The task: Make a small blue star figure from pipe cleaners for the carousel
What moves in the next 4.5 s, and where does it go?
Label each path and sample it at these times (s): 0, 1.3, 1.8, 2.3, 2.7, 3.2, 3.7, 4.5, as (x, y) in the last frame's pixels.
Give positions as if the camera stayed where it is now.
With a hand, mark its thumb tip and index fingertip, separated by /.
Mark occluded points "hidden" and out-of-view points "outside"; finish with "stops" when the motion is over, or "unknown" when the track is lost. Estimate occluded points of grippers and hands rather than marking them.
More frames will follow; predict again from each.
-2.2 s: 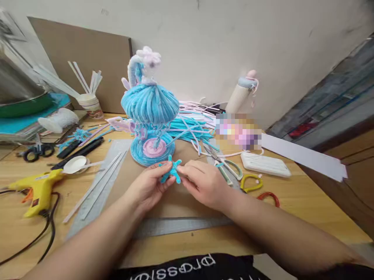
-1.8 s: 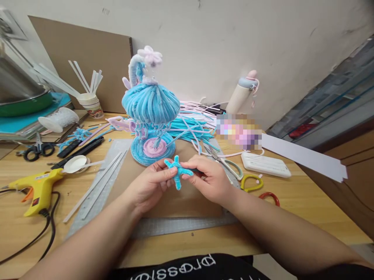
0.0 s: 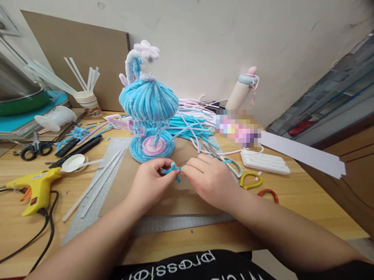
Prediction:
small blue pipe cleaner star: (174, 170) (180, 173) (175, 166) (172, 165) (171, 165) (171, 165) (177, 185) (175, 176)
left hand: (180, 169)/(177, 171) (185, 169)/(184, 169) (177, 163)/(175, 163) (174, 160)/(171, 163) (171, 158)/(168, 162) (171, 157)/(169, 160) (187, 178)/(180, 180) (181, 170)/(178, 178)
right hand: (187, 173)/(187, 178) (183, 172)/(189, 177) (188, 172)/(190, 178) (188, 169)/(188, 173) (184, 172)/(185, 176) (179, 169)/(183, 174) (184, 186)/(193, 186) (185, 171)/(186, 176)

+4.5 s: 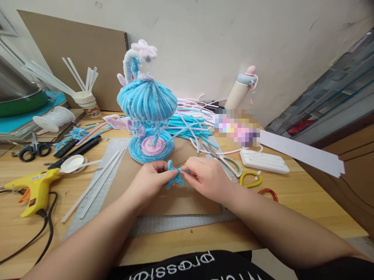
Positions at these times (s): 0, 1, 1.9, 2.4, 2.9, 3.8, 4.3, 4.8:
small blue pipe cleaner star: (175, 176) (172, 166) (177, 170) (175, 170) (173, 171) (175, 170) (176, 171) (168, 164)
left hand: (180, 170)/(177, 178) (174, 161)/(174, 162) (177, 162)/(174, 169) (180, 166)/(176, 168) (177, 167)/(174, 171) (178, 164)/(175, 165) (182, 169)/(179, 166) (173, 160)/(167, 159)
right hand: (184, 170)/(186, 176) (179, 169)/(178, 169) (182, 163)/(183, 168) (180, 164)/(186, 173) (183, 172)/(180, 175) (180, 169)/(183, 172) (184, 171)/(182, 175) (180, 166)/(184, 170)

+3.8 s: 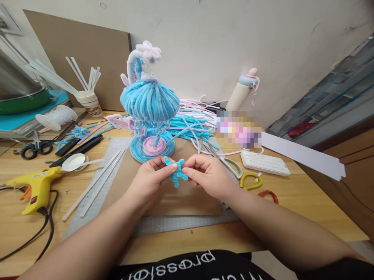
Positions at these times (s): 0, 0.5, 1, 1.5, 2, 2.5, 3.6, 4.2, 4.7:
small blue pipe cleaner star: (176, 170) (177, 171) (169, 164) (172, 166) (176, 168) (178, 180) (178, 169) stops
left hand: (180, 164)/(176, 166) (183, 170)/(180, 166) (174, 160)/(168, 159) (178, 164)/(172, 164) (177, 162)/(170, 162) (184, 170)/(181, 173) (180, 169)/(176, 169) (182, 166)/(180, 169) (179, 162)/(177, 168)
right hand: (181, 169)/(184, 173) (186, 171)/(183, 176) (181, 167)/(185, 170) (182, 169)/(184, 169) (181, 164)/(183, 164) (186, 173)/(185, 176) (185, 169)/(183, 171) stops

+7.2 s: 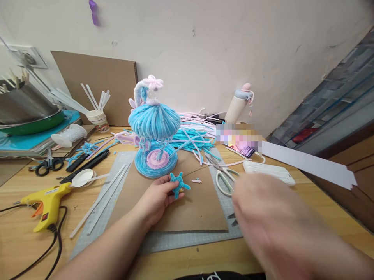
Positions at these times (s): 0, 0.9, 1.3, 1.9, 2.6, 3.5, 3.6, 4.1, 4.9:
small blue pipe cleaner star: (178, 184) (180, 184) (181, 184) (182, 184) (185, 187) (182, 186) (182, 186) (185, 189) (189, 190)
long blue pipe cleaner: hidden (262, 76) (198, 158) (191, 170) (195, 181) (204, 184) (204, 184) (200, 181) (199, 180)
left hand: (182, 182)/(181, 178) (188, 189)/(185, 184) (183, 176)/(181, 176) (186, 178)/(180, 179) (189, 186)/(184, 183) (186, 189)/(188, 186) (186, 188)/(187, 186) (187, 183)/(183, 185) (188, 186)/(186, 187)
right hand: (211, 183)/(212, 191) (252, 79)/(243, 78) (206, 162)/(200, 166) (197, 172)/(192, 172) (193, 183)/(188, 182) (192, 188)/(191, 187) (191, 188)/(192, 188) (187, 187)/(189, 185) (187, 186)/(190, 185)

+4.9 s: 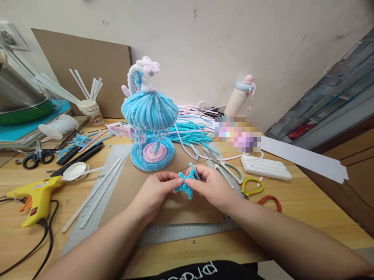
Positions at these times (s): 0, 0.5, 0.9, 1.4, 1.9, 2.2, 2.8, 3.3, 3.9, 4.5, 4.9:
small blue pipe cleaner star: (186, 184) (187, 185) (185, 180) (184, 176) (184, 176) (183, 175) (183, 181) (182, 183) (186, 180) (179, 176) (183, 179)
long blue pipe cleaner: (197, 174) (198, 175) (209, 201) (211, 201) (211, 199) (210, 200) (191, 169) (190, 170) (210, 197) (205, 195) (188, 173)
left hand: (185, 180)/(183, 181) (186, 179)/(183, 181) (182, 175)/(180, 177) (182, 172)/(178, 176) (181, 173)/(177, 175) (184, 175)/(182, 177) (181, 170)/(178, 176) (179, 172)/(177, 177) (186, 177)/(182, 182) (182, 172)/(179, 173) (185, 174)/(182, 172)
right hand: (184, 180)/(187, 179) (184, 180)/(186, 180) (186, 173)/(187, 172) (195, 161)/(192, 167) (190, 165)/(188, 170) (185, 174)/(185, 175) (182, 178)/(186, 180) (182, 181)/(185, 182) (189, 167)/(191, 171) (185, 172)/(186, 173) (188, 171)/(191, 174)

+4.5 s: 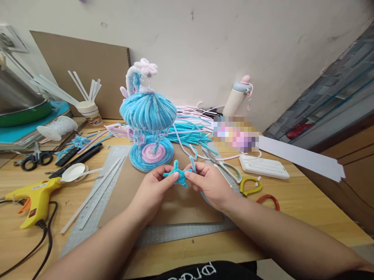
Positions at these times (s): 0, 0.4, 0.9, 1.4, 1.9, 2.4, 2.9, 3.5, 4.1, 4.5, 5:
small blue pipe cleaner star: (178, 176) (181, 179) (182, 181) (182, 181) (182, 182) (181, 181) (182, 181) (183, 182) (183, 183) (169, 173) (175, 182)
long blue pipe cleaner: (203, 195) (187, 173) (186, 172) (186, 175) (187, 173) (184, 176) (185, 176) hidden hidden (210, 171) (248, 216)
left hand: (181, 172)/(178, 173) (183, 174)/(180, 173) (183, 174)/(179, 175) (184, 175)/(181, 174) (183, 174)/(182, 175) (184, 177)/(180, 175) (185, 177)/(181, 176) (186, 180)/(182, 177) (186, 181)/(182, 178) (169, 165)/(164, 165) (173, 173)/(174, 172)
right hand: (184, 172)/(184, 173) (187, 171)/(190, 174) (187, 173)/(187, 174) (186, 176)/(185, 176) (188, 174)/(188, 176) (185, 176)/(188, 179) (187, 174)/(192, 179) (185, 176)/(184, 178) (185, 178)/(185, 179) (198, 203)/(194, 199) (187, 174)/(183, 166)

